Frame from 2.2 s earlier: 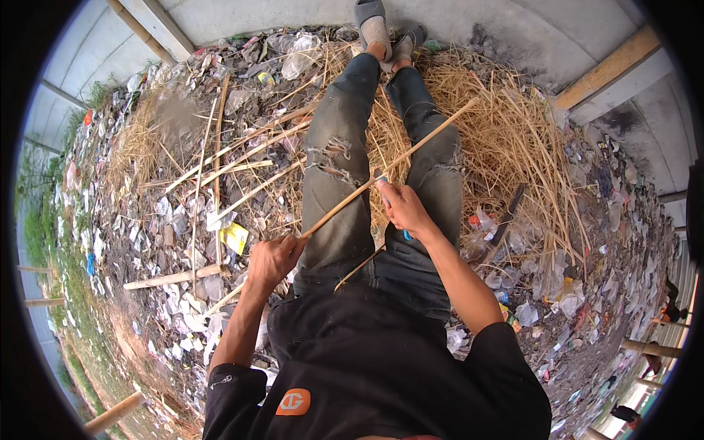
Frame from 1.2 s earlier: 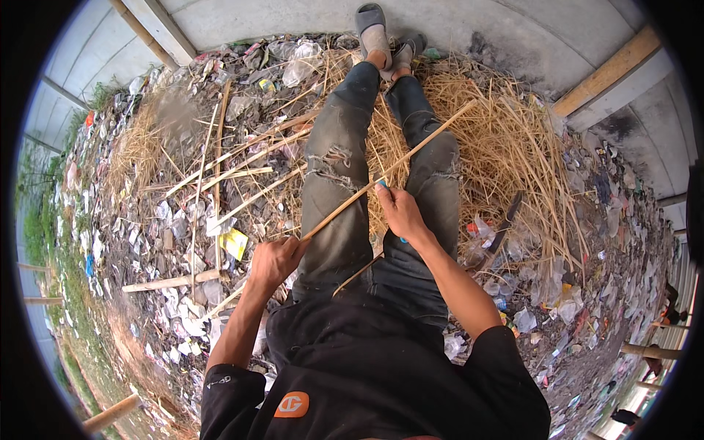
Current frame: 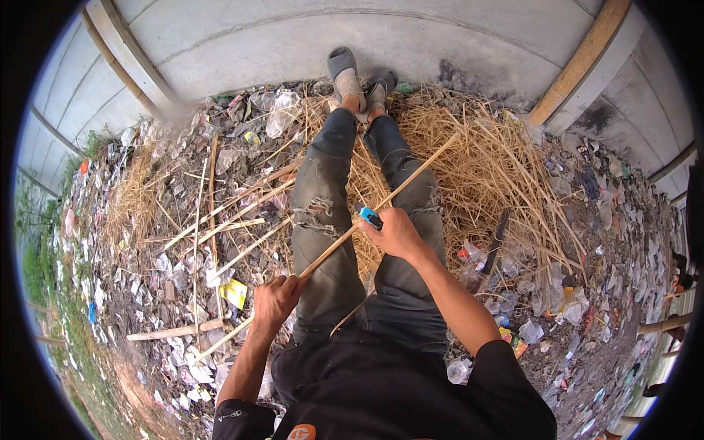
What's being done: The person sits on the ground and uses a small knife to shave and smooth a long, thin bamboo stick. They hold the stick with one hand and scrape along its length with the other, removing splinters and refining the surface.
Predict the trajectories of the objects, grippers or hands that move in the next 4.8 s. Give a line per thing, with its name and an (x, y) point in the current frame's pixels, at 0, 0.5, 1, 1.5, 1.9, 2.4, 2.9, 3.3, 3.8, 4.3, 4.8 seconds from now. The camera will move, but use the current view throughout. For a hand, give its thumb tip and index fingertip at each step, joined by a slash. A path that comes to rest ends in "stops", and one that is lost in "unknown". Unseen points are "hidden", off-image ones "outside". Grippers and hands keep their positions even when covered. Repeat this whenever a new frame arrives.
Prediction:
long thin bamboo stick: (330, 251) (329, 247) (350, 198) (349, 212) (354, 236) (341, 212) (346, 221) (345, 191) (339, 183) (342, 208) (340, 213)
small blue utility knife: (372, 218) (361, 242) (358, 241) (368, 206) (425, 158) (434, 135) (424, 131) (367, 184) (335, 232) (379, 156) (386, 141)
left hand: (305, 280)/(294, 286) (304, 280)/(292, 289) (320, 263)/(313, 266) (323, 273)/(319, 267) (318, 297)/(313, 290) (288, 308)/(285, 303) (299, 295)/(294, 287) (323, 249)/(317, 235) (316, 247)/(316, 231) (320, 269)/(319, 259) (315, 282)/(314, 271)
right hand: (361, 225)/(373, 227) (343, 253)/(356, 257) (348, 243)/(366, 251) (358, 210)/(379, 216) (417, 150)/(429, 166) (424, 129)/(434, 156) (409, 130)/(404, 147) (353, 183)/(367, 197) (324, 241)/(350, 236) (368, 158)/(387, 171) (376, 144)/(397, 149)

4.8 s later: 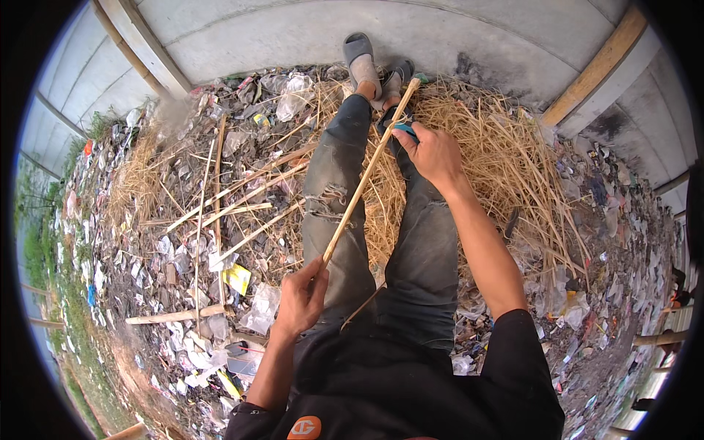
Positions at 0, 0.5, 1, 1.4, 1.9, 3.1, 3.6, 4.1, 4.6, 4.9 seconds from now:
long thin bamboo stick: (354, 201) (351, 209) (349, 226) (341, 237) (334, 240) (331, 246) (297, 287) (302, 284) (299, 286) (306, 279)
small blue utility knife: (405, 130) (427, 113) (435, 128) (440, 146) (432, 149) (441, 150) (402, 207) (427, 191) (458, 197) (423, 199)
left hand: (325, 273)/(324, 261) (315, 279)/(317, 272) (308, 281)/(320, 287) (298, 286)/(310, 291) (291, 289)/(294, 294) (280, 297)/(285, 294) (269, 316)/(265, 308) (269, 313)/(266, 303) (269, 313)/(268, 305) (278, 308)/(276, 310)
right hand: (395, 132)/(415, 139) (416, 113)/(435, 132) (421, 132)/(447, 138) (422, 154)/(438, 141) (415, 154)/(419, 143) (412, 155)/(417, 153) (402, 206)/(403, 199) (406, 200)/(407, 199) (442, 175)/(440, 186) (418, 201)/(423, 213)

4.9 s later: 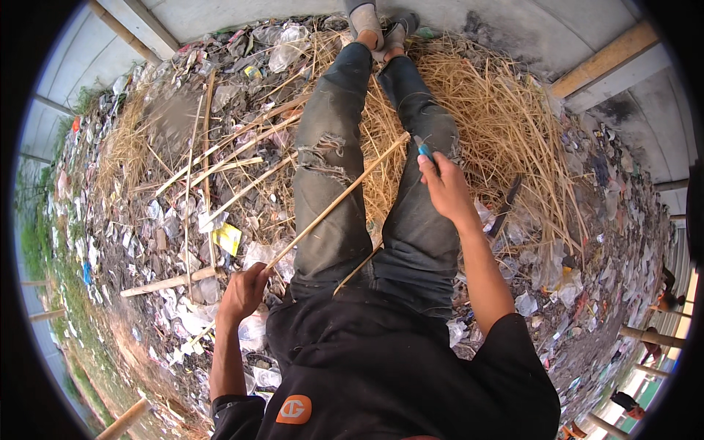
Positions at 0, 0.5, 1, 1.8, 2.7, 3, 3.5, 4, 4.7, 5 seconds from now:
long thin bamboo stick: (297, 239) (288, 241) (295, 231) (293, 231) (297, 220) (284, 221) (275, 225) (285, 220) (274, 236) (252, 272)
small blue utility knife: (426, 155) (420, 140) (422, 139) (346, 193) (407, 129) (404, 129) (401, 130) (437, 109) (396, 146) (355, 214)
left hand: (268, 271)/(266, 274) (256, 279)/(250, 280) (258, 269)/(253, 270) (271, 260)/(264, 261) (272, 249)/(270, 256) (264, 239)/(261, 250) (263, 239)/(258, 245) (257, 240)/(252, 244) (262, 243)/(256, 244) (322, 221)/(314, 207)
right hand: (422, 157)/(425, 170) (414, 142)/(425, 157) (415, 139)/(425, 153) (345, 190)/(364, 191) (400, 133)/(416, 139) (401, 131)/(415, 131) (400, 136)/(402, 124) (414, 120)/(419, 123) (379, 151)/(385, 150) (355, 212)/(347, 204)

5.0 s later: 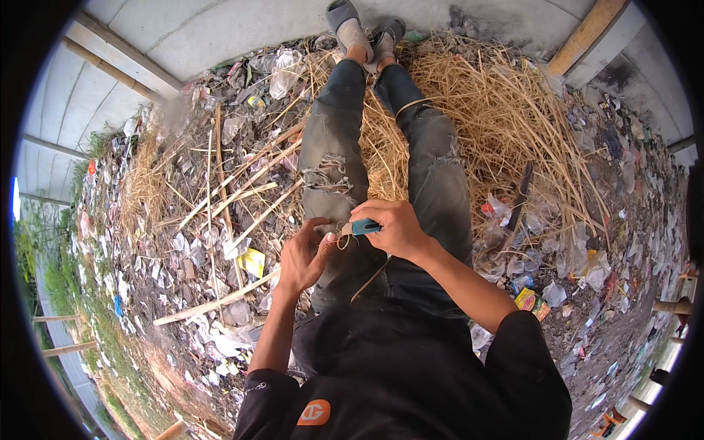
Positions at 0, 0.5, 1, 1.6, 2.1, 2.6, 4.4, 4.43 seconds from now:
long thin bamboo stick: (273, 290) (285, 296) (344, 258) (342, 257) (341, 258) (331, 262) (412, 221) (416, 222)
small blue utility knife: (364, 227) (400, 208) (477, 219) (467, 218) (465, 215) (460, 215) (445, 194) (449, 196)
left hand: (334, 236)/(326, 224) (351, 241)/(352, 233) (419, 230)/(424, 224) (419, 226)/(422, 222) (419, 225)/(421, 222) (417, 225)/(419, 221) (404, 231)/(405, 235) (410, 232)/(409, 236)
right hand: (364, 225)/(355, 218) (386, 206)/(384, 190) (475, 222)/(474, 227) (465, 220)/(466, 224) (462, 217)/(464, 226) (457, 214)/(459, 220) (437, 193)/(446, 206) (443, 195)/(450, 208)

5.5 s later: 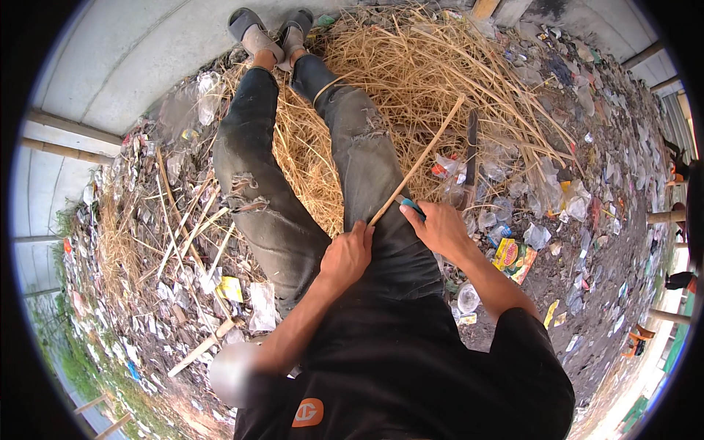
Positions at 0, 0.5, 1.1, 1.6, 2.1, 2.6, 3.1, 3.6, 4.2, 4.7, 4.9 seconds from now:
long thin bamboo stick: (374, 220) (376, 219) (379, 211) (382, 217) (380, 217) (376, 218) (367, 221) (363, 228) (358, 235) stops
small blue utility knife: (410, 206) (419, 180) (411, 183) (417, 187) (447, 135) (413, 184) (402, 195) (431, 149) (450, 126) (458, 128) (461, 132)
left hand: (371, 230)/(361, 234) (371, 230)/(359, 231) (377, 227)/(364, 228) (380, 231)/(365, 222) (379, 229)/(366, 232) (374, 231)/(361, 234) (363, 233)/(352, 235) (360, 240)/(350, 241) (352, 250)/(343, 249) (350, 245)/(341, 249) (347, 244)/(341, 249)
right hand: (405, 208)/(425, 219) (412, 180)/(430, 195) (402, 190)/(417, 197) (412, 186)/(425, 188) (434, 144)/(448, 165) (409, 178)/(430, 188) (399, 187)/(416, 192) (421, 157)/(439, 166) (441, 126)/(459, 138) (448, 131)/(468, 136) (453, 136)/(472, 138)

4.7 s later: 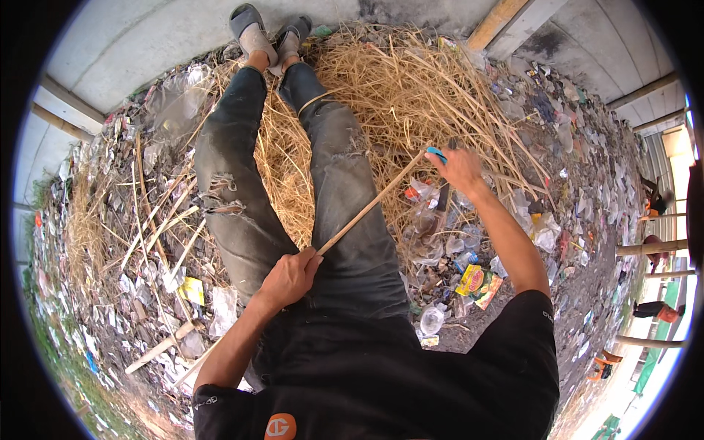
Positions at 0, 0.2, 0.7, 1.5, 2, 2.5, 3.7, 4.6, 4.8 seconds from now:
long thin bamboo stick: (324, 249) (322, 249) (312, 248) (309, 249) (308, 251) (310, 250) (316, 250) (330, 240) (333, 236)
small blue utility knife: (437, 154) (439, 158) (459, 151) (442, 151) (461, 153) (429, 175) (391, 198) (382, 204) (412, 177)
left hand: (319, 259)/(309, 262) (316, 259)/(309, 263) (306, 255)/(299, 260) (301, 257)/(292, 260) (302, 259)/(292, 260) (303, 260)/(295, 260) (298, 268)/(308, 244) (322, 253)/(324, 239) (327, 247)/(327, 235)
right hand: (427, 156)/(445, 163) (431, 161)/(449, 165) (440, 163)/(452, 160) (430, 155)/(439, 164) (453, 150)/(451, 158) (433, 167)/(427, 182) (399, 185)/(407, 205) (387, 195)/(390, 210) (407, 174)/(409, 198)

